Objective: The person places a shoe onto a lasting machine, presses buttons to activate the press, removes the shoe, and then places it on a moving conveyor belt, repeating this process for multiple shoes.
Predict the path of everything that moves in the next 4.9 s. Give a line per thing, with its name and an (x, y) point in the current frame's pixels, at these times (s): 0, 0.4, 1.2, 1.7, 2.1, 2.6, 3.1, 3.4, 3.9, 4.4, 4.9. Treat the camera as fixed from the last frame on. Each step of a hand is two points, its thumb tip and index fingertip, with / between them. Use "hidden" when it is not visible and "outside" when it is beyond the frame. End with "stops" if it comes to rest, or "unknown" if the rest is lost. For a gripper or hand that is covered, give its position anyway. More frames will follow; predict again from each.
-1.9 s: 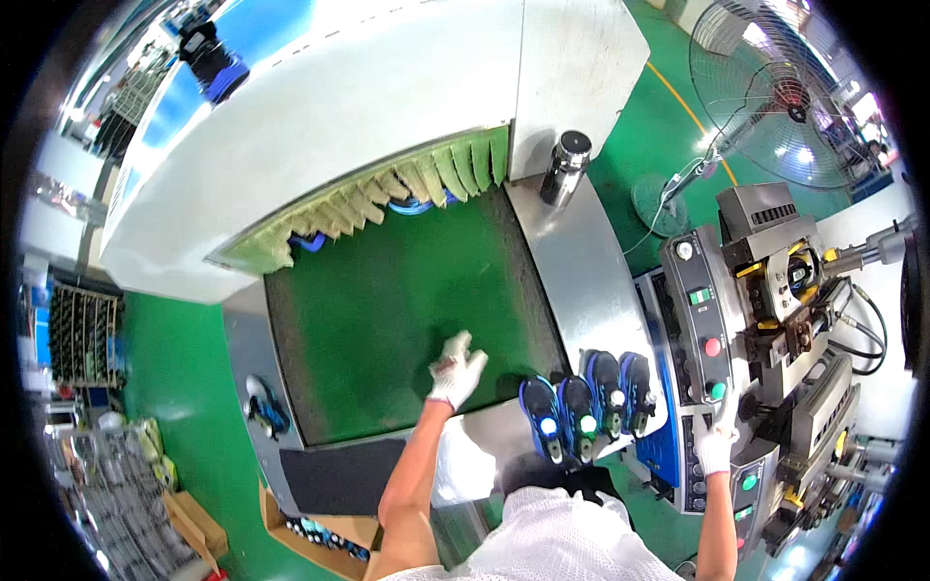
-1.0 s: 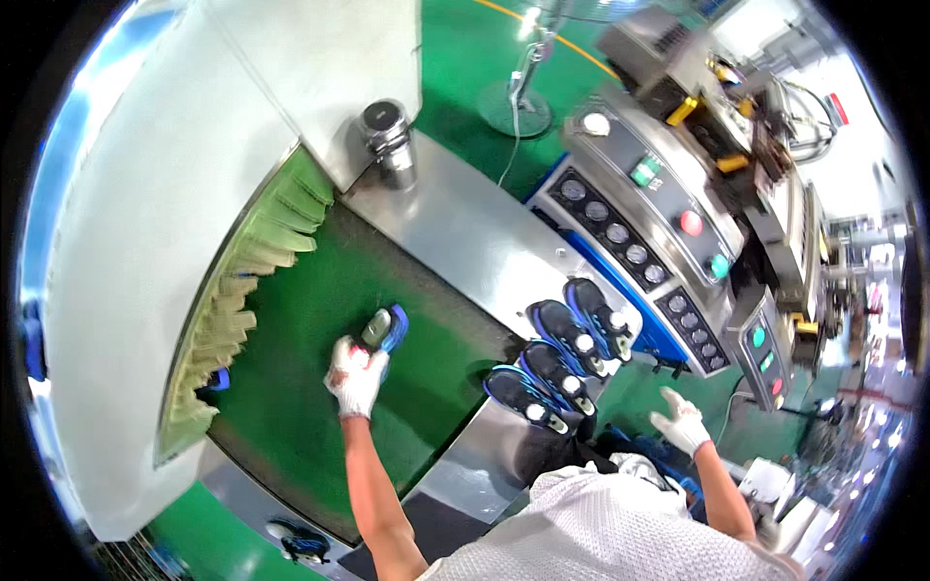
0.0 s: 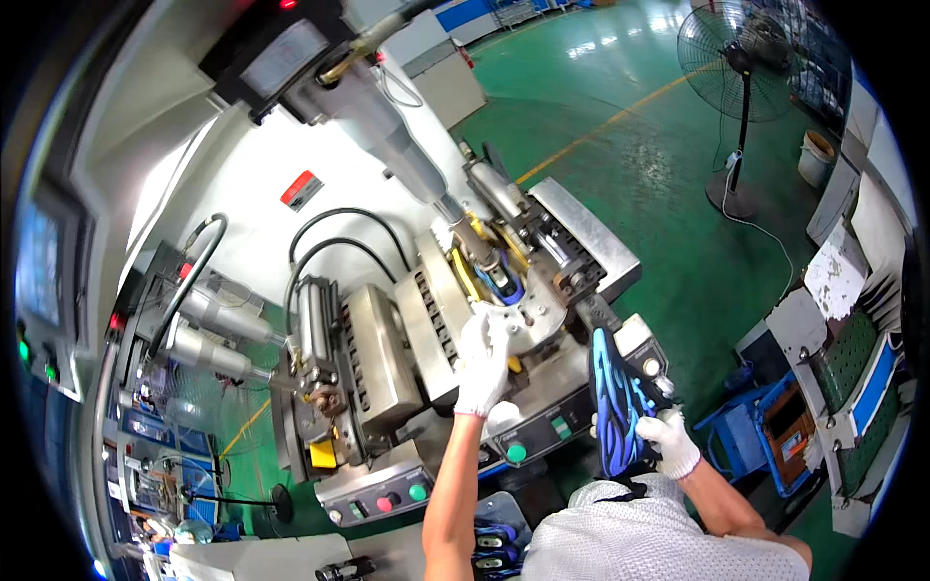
black and blue sneaker: (620, 404) (672, 390) (501, 264) (516, 237) stops
black and blue sneaker: (497, 276) (502, 278) (472, 563) outside outside outside (580, 534) (817, 427) (874, 314) hidden hidden
black and blue sneaker: outside outside outside outside outside outside (621, 528) (866, 461) hidden (878, 374) hidden
left hand: (504, 336)/(482, 314) (509, 277)/(480, 276) outside outside outside outside (576, 561)/(549, 543) (783, 460)/(782, 419) (866, 355)/(857, 321) (464, 580)/(469, 580) outside
right hand: (638, 425)/(618, 411) (683, 430)/(678, 417) (502, 276)/(510, 256) (491, 357)/(478, 315) (514, 511)/(471, 497) outside (627, 533)/(645, 500) (855, 477)/(869, 467) unknown

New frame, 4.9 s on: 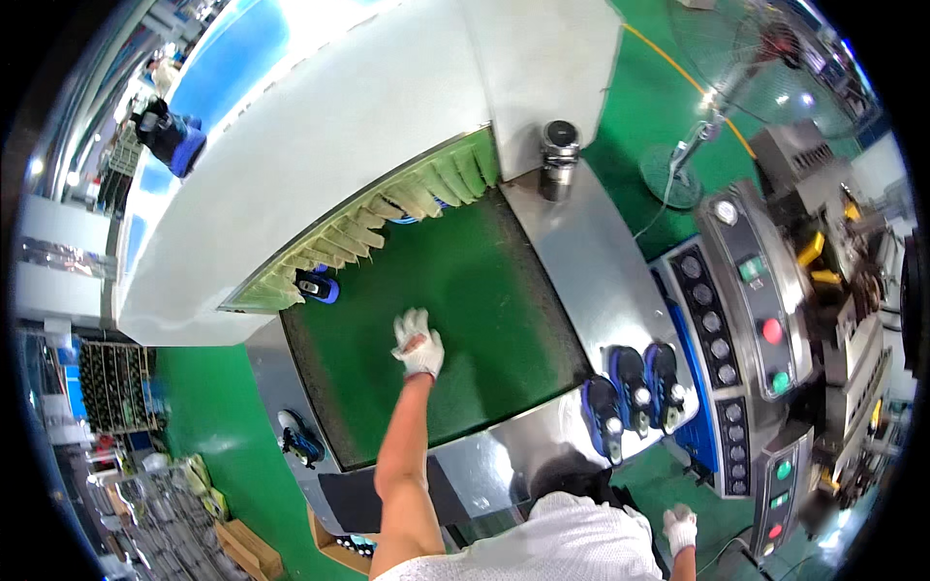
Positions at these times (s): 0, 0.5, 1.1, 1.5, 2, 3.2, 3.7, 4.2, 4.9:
black and blue sneaker: (315, 286) (311, 296) (545, 416) (784, 458) (864, 482) (817, 240) (812, 219) (833, 233) hidden
black and blue sneaker: hidden hidden hidden (900, 285) (837, 241) (621, 348) (518, 409) (573, 405) (568, 417)
left hand: (430, 334)/(418, 312) (294, 291)/(290, 290) (560, 417)/(552, 408) (792, 395)/(826, 362) (812, 247)/(813, 216) (597, 377)/(572, 351) (549, 415)/(513, 423) (595, 434)/(568, 414) (444, 219)/(425, 197)
right hand: (668, 515)/(679, 505) (693, 516)/(696, 512) (595, 463)/(617, 411) (747, 477)/(744, 441) (834, 511)/(831, 464) (806, 232)/(807, 235) (800, 201)/(798, 204) (741, 373)/(763, 338) (700, 489)/(727, 473)

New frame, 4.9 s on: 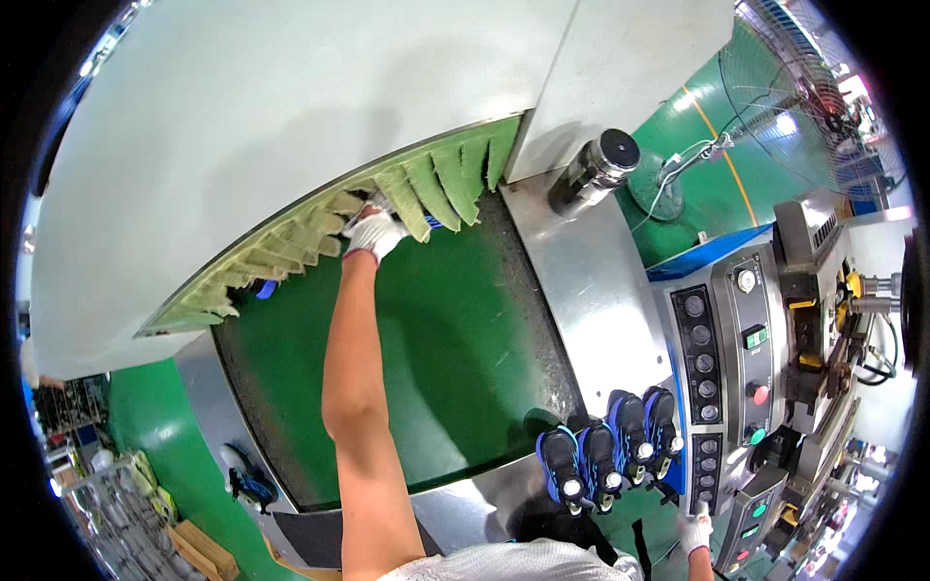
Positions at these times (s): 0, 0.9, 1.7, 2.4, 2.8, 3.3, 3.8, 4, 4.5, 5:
black and blue sneaker: (806, 448) (806, 448) (793, 436) (769, 508) (562, 483) (522, 485) (502, 467) (500, 467) (697, 560) outside
black and blue sneaker: (562, 468) (562, 468) (562, 468) (562, 468) (562, 468) (562, 468) (560, 459) (569, 476) (683, 580) outside
black and blue sneaker: (371, 215) (724, 511) outside (811, 465) (809, 456) (819, 472) hidden hidden hidden hidden
left hand: (431, 224)/(409, 192) (711, 528)/(737, 499) (800, 450)/(810, 427) (749, 510)/(767, 481) (529, 486)/(494, 476) (514, 493)/(482, 484) (512, 494)/(477, 477) (507, 491)/(461, 470) (649, 571)/(668, 531) outside
right hand: (673, 523)/(698, 508) (688, 535)/(708, 489) outside (805, 449)/(801, 453) (793, 447)/(797, 448) (707, 472)/(739, 447) (549, 481)/(575, 452) (575, 496)/(595, 467) outside/(652, 580) outside

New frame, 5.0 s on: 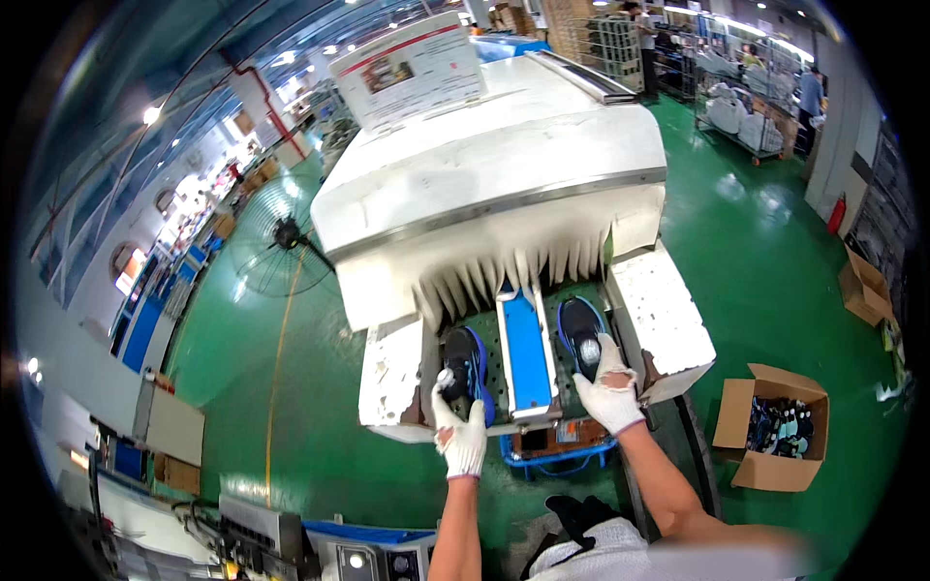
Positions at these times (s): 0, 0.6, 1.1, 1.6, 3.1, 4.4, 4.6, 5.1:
black and blue sneaker: (465, 372) (450, 321) hidden hidden hidden hidden hidden hidden
black and blue sneaker: (584, 337) (552, 318) hidden hidden hidden hidden hidden hidden
left hand: (476, 405)/(435, 390) (468, 569)/(461, 565) outside unknown
right hand: (574, 374)/(600, 340) (452, 526)/(442, 504) outside outside outside outside outside outside

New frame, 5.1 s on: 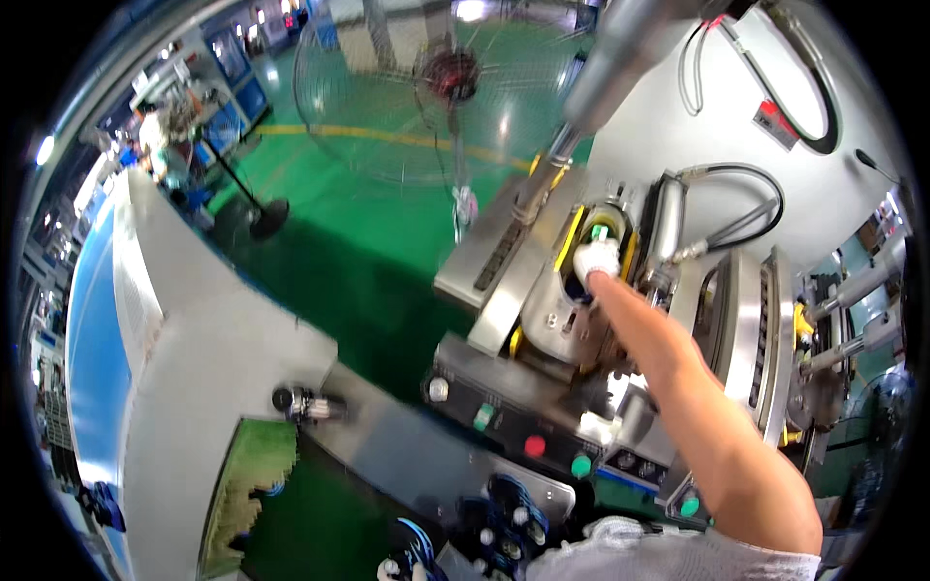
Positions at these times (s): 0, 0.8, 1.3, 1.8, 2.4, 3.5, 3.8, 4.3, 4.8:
black and blue sneaker: (414, 555) (447, 560) (462, 570) stops
black and blue sneaker: hidden hidden hidden hidden hidden (752, 367) (758, 357) (675, 510) (547, 574)
black and blue sneaker: (597, 247) (620, 277) (620, 277) hidden hidden hidden hidden hidden hidden
black and blue sneaker: (276, 469) (276, 469) (276, 469) (280, 465) (386, 563) (775, 572) (799, 548) (819, 403) (787, 370)
left hand: (422, 566)/(390, 561) (463, 555)/(434, 555) (478, 567)/(446, 556) (302, 462)/(279, 451) (402, 567)/(385, 558) (755, 366)/(747, 335) (756, 346)/(746, 325) (655, 519)/(658, 489) outside/(473, 579)
right hand: (592, 250)/(602, 250) (566, 485)/(576, 442) (565, 567)/(574, 534) outside/(668, 576) outside/(529, 577) outside/(720, 572) (743, 562)/(735, 547) (782, 389)/(775, 386) (738, 350)/(743, 346)

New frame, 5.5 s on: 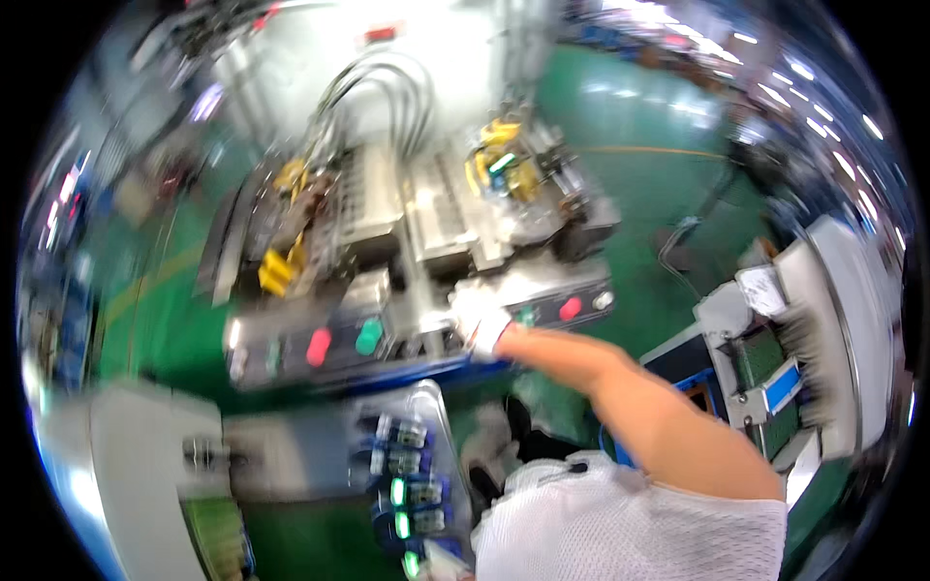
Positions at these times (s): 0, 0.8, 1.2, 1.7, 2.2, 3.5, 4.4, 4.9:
black and blue sneaker: (411, 523) (395, 522) (545, 430) (781, 461) (805, 409) hidden hidden hidden
black and blue sneaker: (421, 561) (375, 549) (495, 454) (782, 383) (787, 363) hidden hidden hidden
black and blue sneaker: hidden hidden hidden hidden hidden (247, 537) (381, 480) (460, 298)
left hand: (427, 546)/(410, 562) (385, 565)/(369, 578) (506, 462)/(470, 445) (769, 395)/(771, 362) (745, 399)/(749, 376) (259, 517)/(249, 521) (380, 490)/(362, 458) (317, 279)/(294, 252)
right hand: (471, 342)/(469, 322) (404, 533)/(420, 507) (571, 454)/(577, 430) (771, 459)/(781, 473) (790, 407)/(803, 407) (549, 420)/(545, 403) (407, 498)/(384, 463) (495, 306)/(453, 303)

